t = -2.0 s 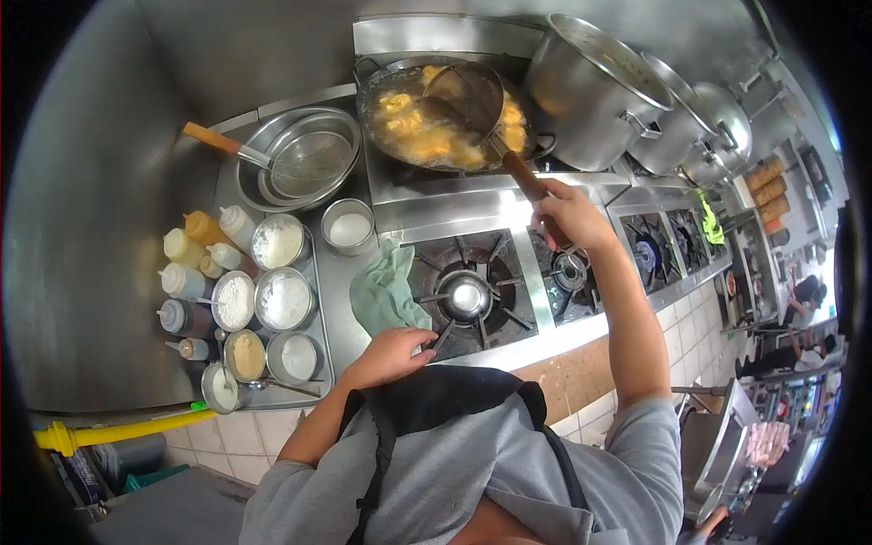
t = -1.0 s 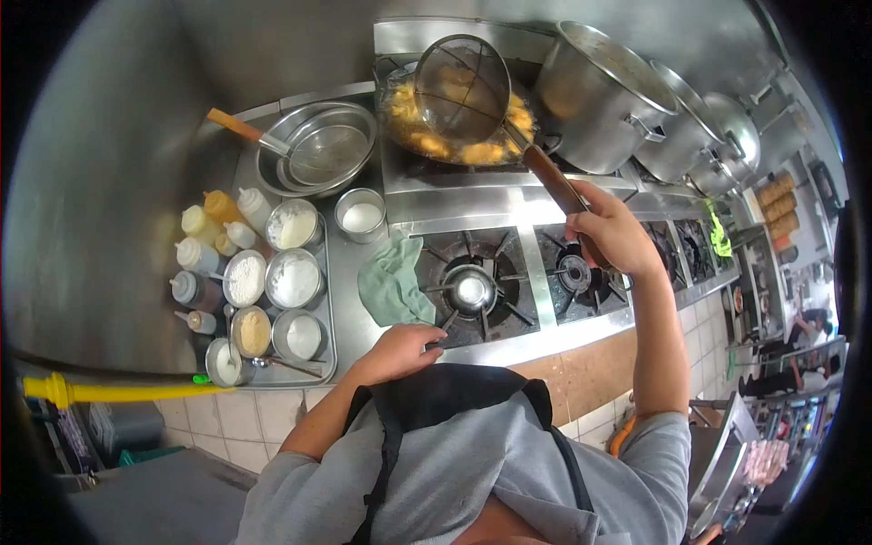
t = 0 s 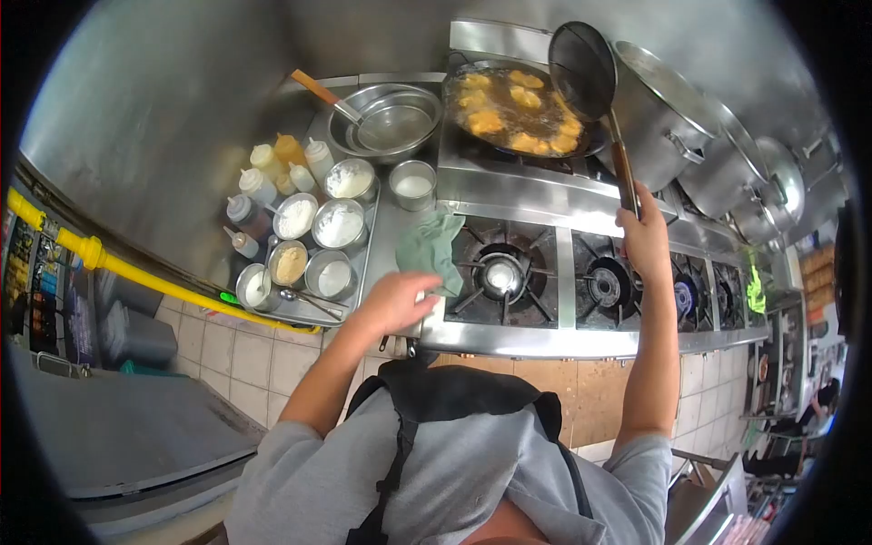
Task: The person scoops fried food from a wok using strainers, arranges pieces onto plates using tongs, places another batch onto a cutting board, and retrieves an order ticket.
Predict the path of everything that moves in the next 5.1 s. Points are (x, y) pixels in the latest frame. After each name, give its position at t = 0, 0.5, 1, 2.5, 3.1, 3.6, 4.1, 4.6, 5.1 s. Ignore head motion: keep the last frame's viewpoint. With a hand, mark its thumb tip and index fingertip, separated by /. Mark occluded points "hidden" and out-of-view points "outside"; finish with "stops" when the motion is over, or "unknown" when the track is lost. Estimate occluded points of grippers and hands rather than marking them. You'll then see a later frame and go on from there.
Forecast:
dark mesh strainer with dark brown handle: (591, 89) (579, 79) (552, 60) (578, 95) (568, 82) (576, 94) (560, 93) (522, 106) (505, 105)
left hand: (435, 299)/(437, 282) (354, 126)/(355, 112) (336, 87)/(335, 71) (325, 94)/(330, 86) (326, 99)/(332, 89) (328, 74)/(334, 57) (384, 123)/(388, 110) (397, 182)/(403, 168) (381, 194)/(386, 180)
right hand: (624, 211)/(632, 180) (605, 165)/(617, 142) (577, 153)/(590, 130) (565, 180)/(586, 172) (563, 173)/(581, 163) (573, 196)/(592, 181) (570, 206)/(587, 188) (545, 224)/(561, 200) (529, 217)/(543, 195)

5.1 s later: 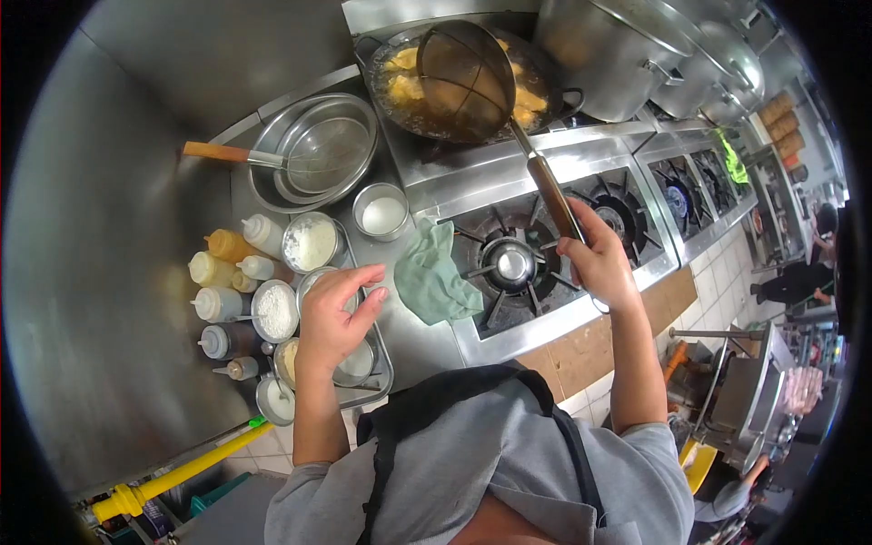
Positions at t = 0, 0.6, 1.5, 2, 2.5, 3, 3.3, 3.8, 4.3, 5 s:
dark mesh strainer with dark brown handle: (480, 98) (526, 59) (743, 356) (747, 375) (744, 376) (748, 366) (765, 333) (751, 239) (637, 64) (536, 19)
left hand: (383, 290)/(380, 269) (446, 330)/(448, 306) (557, 365)/(543, 359) (555, 323)/(530, 321) (548, 318)/(538, 317) (555, 322)/(546, 323) (575, 382)/(567, 377) (581, 374)/(579, 374) (283, 158)/(263, 135) (228, 146)/(227, 134)
right hand: (564, 242)/(563, 201) (589, 200)/(592, 161) (707, 421)/(708, 410) (712, 437)/(712, 431) (708, 438)/(708, 433) (712, 433)/(714, 424) (723, 423)/(728, 407) (727, 386)/(726, 359) (679, 261)/(682, 221) (608, 126)/(616, 96)

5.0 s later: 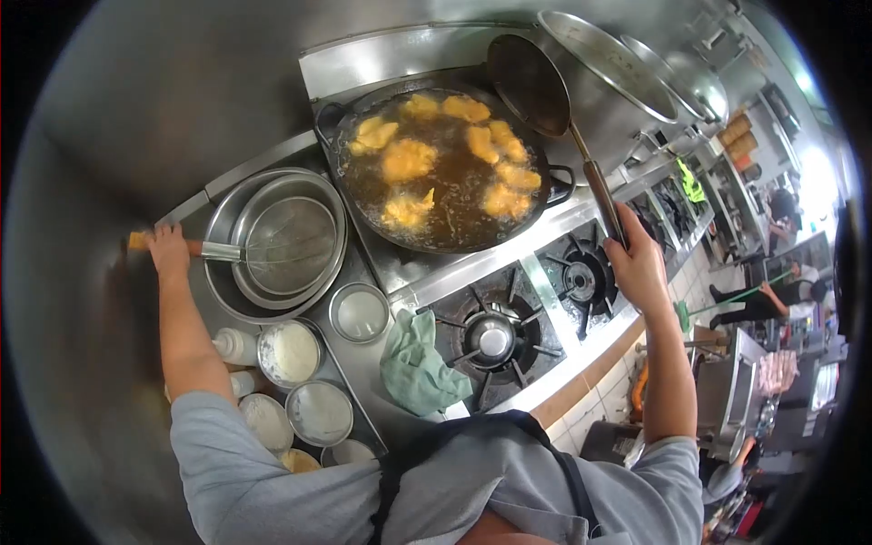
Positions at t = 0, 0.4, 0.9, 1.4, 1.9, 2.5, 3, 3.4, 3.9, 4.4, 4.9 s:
dark mesh strainer with dark brown handle: (542, 101) (533, 116) (552, 133) (543, 183) (529, 214) (536, 194) (584, 151) (484, 126) (591, 80) (545, 171) (594, 139)
silver mesh strainer with light wooden handle: (275, 248) (267, 243) (194, 215) (203, 227) (202, 250) (232, 257) (352, 186) (411, 165) (423, 145) (383, 132) (377, 146)
batch of golden fried pieces: (447, 157) (447, 157) (447, 157) (447, 157) (452, 169) (467, 162) (462, 90) (406, 132) (409, 138) (362, 125) (362, 139)
left hand: (177, 236)/(174, 220) (166, 273)/(160, 265) (192, 341)/(187, 342) (254, 398)/(252, 387) (277, 446)/(273, 426) (308, 464)/(304, 441) (377, 395)/(388, 371) (442, 335)/(461, 320) (451, 307)/(468, 295) (402, 327)/(415, 300) (398, 313)/(405, 291)
right hand: (613, 238)/(621, 199) (601, 238)/(604, 204) (598, 224)/(589, 201) (579, 237)/(576, 236) (587, 236)/(586, 243) (610, 237)/(603, 255) (648, 239)/(624, 227) (567, 258)/(560, 217) (619, 211)/(620, 173) (589, 222)/(584, 228) (638, 211)/(627, 218)

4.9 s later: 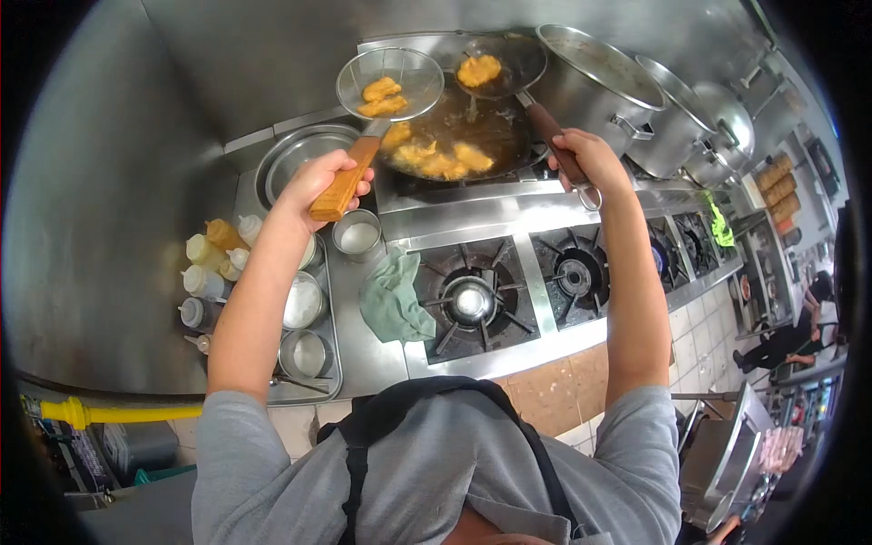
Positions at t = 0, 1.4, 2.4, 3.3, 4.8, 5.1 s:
dark mesh strainer with dark brown handle: (507, 76) (486, 150) (474, 148) (490, 65) (490, 99) (475, 110)
silver mesh strainer with light wooden handle: (386, 95) (406, 92) (381, 95) (407, 106) (446, 79) (453, 77)
batch of golden fried pieces: (383, 97) (405, 83) (384, 86) (409, 98) (437, 62) (440, 58)
left hand: (350, 158)/(365, 159) (363, 148)/(378, 154) (341, 155)/(358, 154) (374, 157)/(386, 159) (382, 121)/(398, 128) (385, 118)/(399, 126)
right hand: (558, 134)/(552, 143) (561, 185)/(556, 192) (555, 185)/(553, 193) (555, 114)/(550, 125) (497, 165)/(499, 164) (481, 169)/(482, 166)

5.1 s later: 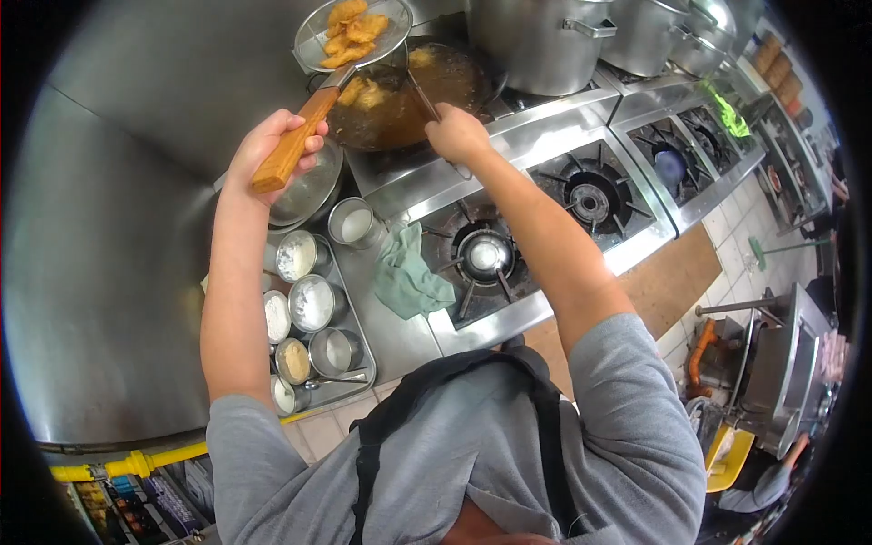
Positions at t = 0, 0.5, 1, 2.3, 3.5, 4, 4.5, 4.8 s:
dark mesh strainer with dark brown handle: (406, 65) (406, 73) (396, 80) (381, 88) (408, 83) (430, 29) (346, 22) outside
silver mesh strainer with light wooden handle: (350, 46) (346, 51) (351, 49) hidden (326, 64) (315, 81) (336, 86) (321, 80)
batch of golden fried pieces: (352, 33) (351, 40) (353, 39) hidden (329, 54) (320, 68) (342, 73) (328, 70)
right hand: (434, 121)/(437, 117) (480, 128)/(478, 125) (433, 125)/(435, 126) (428, 128)/(428, 134) (474, 106)/(478, 117) (504, 61)/(501, 68) (430, 81)/(428, 59) (441, 68)/(450, 47)

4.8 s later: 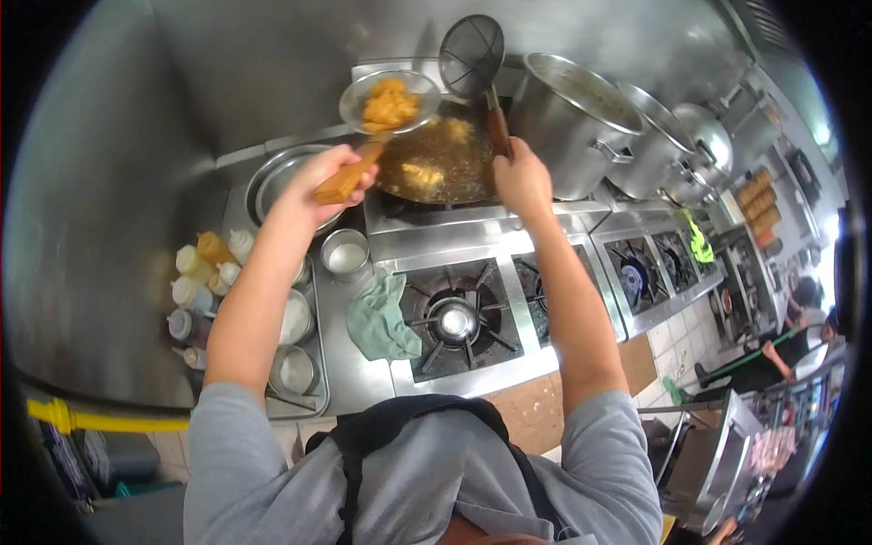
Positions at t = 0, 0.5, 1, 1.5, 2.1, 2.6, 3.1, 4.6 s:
dark mesh strainer with dark brown handle: (477, 68) (351, 96) (311, 197) (306, 207) hidden hidden hidden hidden
silver mesh strainer with light wooden handle: (387, 113) (320, 82) (279, 177) (299, 194) (302, 200) stops
batch of golden fried pieces: (390, 105) (325, 69) (282, 169) (301, 187) stops
left hand: (355, 153)/(372, 157) (271, 146)/(289, 153) (260, 239)/(272, 238) (285, 242)/(294, 242) (461, 358)/(458, 336) (415, 481)/(405, 472) (415, 488)/(404, 484) (411, 482)/(399, 477)
right hand: (503, 154)/(513, 137) (378, 138)/(375, 147) (318, 244)/(320, 249) (453, 304)/(450, 294) (560, 400)/(563, 398) (535, 372)/(544, 366) (514, 389)/(518, 390) (487, 387)/(489, 384)

